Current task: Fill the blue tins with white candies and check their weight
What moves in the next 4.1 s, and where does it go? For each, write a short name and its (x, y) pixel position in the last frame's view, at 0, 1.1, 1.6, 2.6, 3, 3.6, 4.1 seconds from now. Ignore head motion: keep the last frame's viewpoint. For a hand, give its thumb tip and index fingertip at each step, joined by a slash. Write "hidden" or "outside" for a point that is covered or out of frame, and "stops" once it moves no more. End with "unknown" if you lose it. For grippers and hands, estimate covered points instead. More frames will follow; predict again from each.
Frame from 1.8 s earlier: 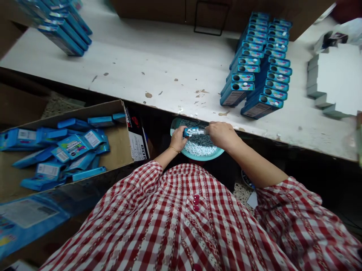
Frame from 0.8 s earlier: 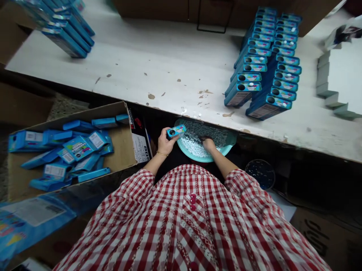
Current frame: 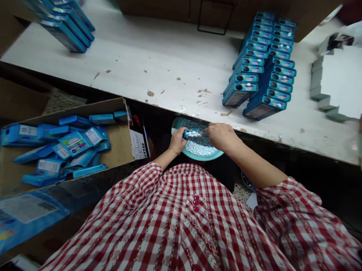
metal scoop: (198, 133) (198, 138) (198, 134) (220, 146) (211, 141) (202, 138) (202, 137)
blue candy tin: (190, 134) (171, 134) (188, 134) (239, 104) (242, 100) stops
blue candy tin: (75, 143) (75, 143) (75, 143) (75, 143) (75, 143) (63, 144) (80, 129)
left hand: (188, 138)/(188, 131) (173, 138)/(168, 131) (187, 138)/(187, 130) (232, 108)/(228, 89) (183, 96)/(175, 79) (89, 138)/(59, 136) (82, 130)/(77, 119)
right hand: (210, 133)/(207, 135) (199, 140)/(199, 138) (214, 135)/(208, 137) (233, 153)/(225, 150) (220, 148)/(217, 146) (206, 142)/(207, 141) (207, 142)/(207, 140)

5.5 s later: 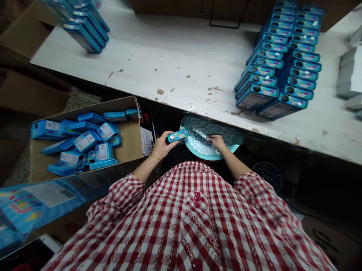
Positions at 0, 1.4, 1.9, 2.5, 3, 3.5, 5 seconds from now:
metal scoop: hidden (218, 141) (208, 140) (216, 135) (212, 135) (204, 139) (205, 140)
blue candy tin: (177, 136) (194, 129) (189, 128) (198, 130) (200, 132) (189, 126) (191, 128)
left hand: (178, 142)/(174, 134) (194, 135)/(191, 128) (189, 133)/(185, 127) (197, 134)/(196, 127) (198, 136)/(198, 130) (189, 131)/(185, 125) (191, 132)/(188, 125)

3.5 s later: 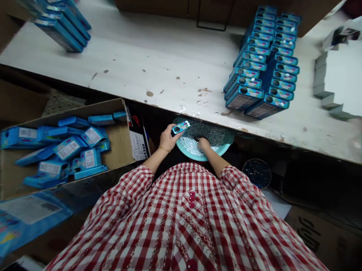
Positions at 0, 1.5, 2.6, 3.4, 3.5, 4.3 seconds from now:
metal scoop: (197, 139) (198, 141) (201, 133) (206, 140) (206, 140) (202, 135)
blue candy tin: (180, 128) (183, 129) (190, 133) (190, 132) (186, 132) (194, 134)
left hand: (181, 133)/(177, 126) (183, 134)/(180, 127) (188, 138)/(187, 130) (187, 137)/(187, 128) (185, 136)/(184, 128) (192, 139)/(192, 132)
right hand: (194, 143)/(195, 139) (196, 144)/(197, 141) (214, 133)/(210, 136) (211, 142)/(209, 144) unknown

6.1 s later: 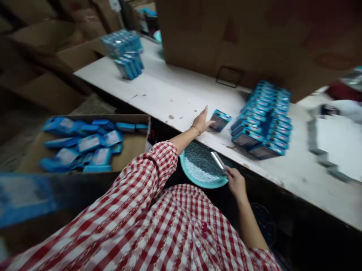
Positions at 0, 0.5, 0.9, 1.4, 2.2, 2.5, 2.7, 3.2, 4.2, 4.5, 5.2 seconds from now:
metal scoop: (219, 163) (209, 166) (209, 169) (210, 166) (211, 170) (205, 166) (201, 164) (212, 161) (216, 168) (200, 164) (207, 159)
blue candy tin: (113, 138) (112, 137) (113, 137) (155, 158) (175, 179) (175, 173) (178, 160) (194, 154) (194, 153) (190, 150) (200, 157)
left hand: (212, 122)/(210, 108) (123, 141)/(114, 131) (124, 143)/(117, 132) (149, 153)/(149, 145) (168, 185)/(172, 175) (171, 175)/(171, 167) (173, 163)/(169, 154) (193, 158)/(191, 150) (194, 157)/(193, 150) (190, 153)/(187, 147) (197, 160)/(198, 154)
right hand: (227, 173)/(223, 169) (214, 172)/(214, 171) (214, 175)/(212, 174) (219, 172)/(214, 169) (211, 173)/(213, 172) unknown

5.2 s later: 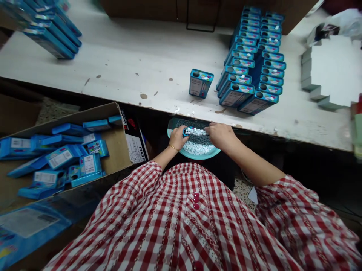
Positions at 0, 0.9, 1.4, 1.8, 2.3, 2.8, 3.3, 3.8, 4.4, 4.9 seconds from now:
metal scoop: (197, 132) (197, 133) (197, 134) (193, 132) (209, 133) (194, 136) (194, 133) (209, 134) (195, 138) (194, 132)
blue candy tin: (190, 132) (180, 128) (175, 126) (189, 131) (182, 129) (174, 126) (188, 133) (184, 131) (179, 127) (190, 132)
left hand: (188, 136)/(188, 129) (182, 132)/(179, 126) (178, 130)/(173, 123) (187, 136)/(187, 129) (183, 133)/(180, 127) (176, 130)/(171, 124) (186, 137)/(186, 129) (185, 135)/(182, 128) (181, 131)/(177, 125) (187, 136)/(188, 129)

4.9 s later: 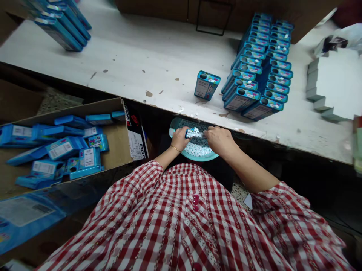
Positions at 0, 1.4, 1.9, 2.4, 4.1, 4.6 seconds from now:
metal scoop: (196, 133) (212, 146) (207, 140) (203, 140) (195, 140) (208, 132)
blue candy tin: (192, 132) (205, 95) (210, 80) stops
blue candy tin: (99, 119) (99, 119) (99, 119) (98, 119) (173, 138) (188, 131)
left hand: (189, 137)/(190, 130) (202, 101)/(209, 75) (183, 82)/(177, 59) (103, 124)/(98, 112) (172, 139)/(170, 132) (189, 136)/(189, 128)
right hand: (209, 135)/(206, 139) (225, 150)/(217, 147) (215, 146)/(211, 143) (210, 145)/(208, 143) (200, 136)/(199, 136) (218, 137)/(212, 135)

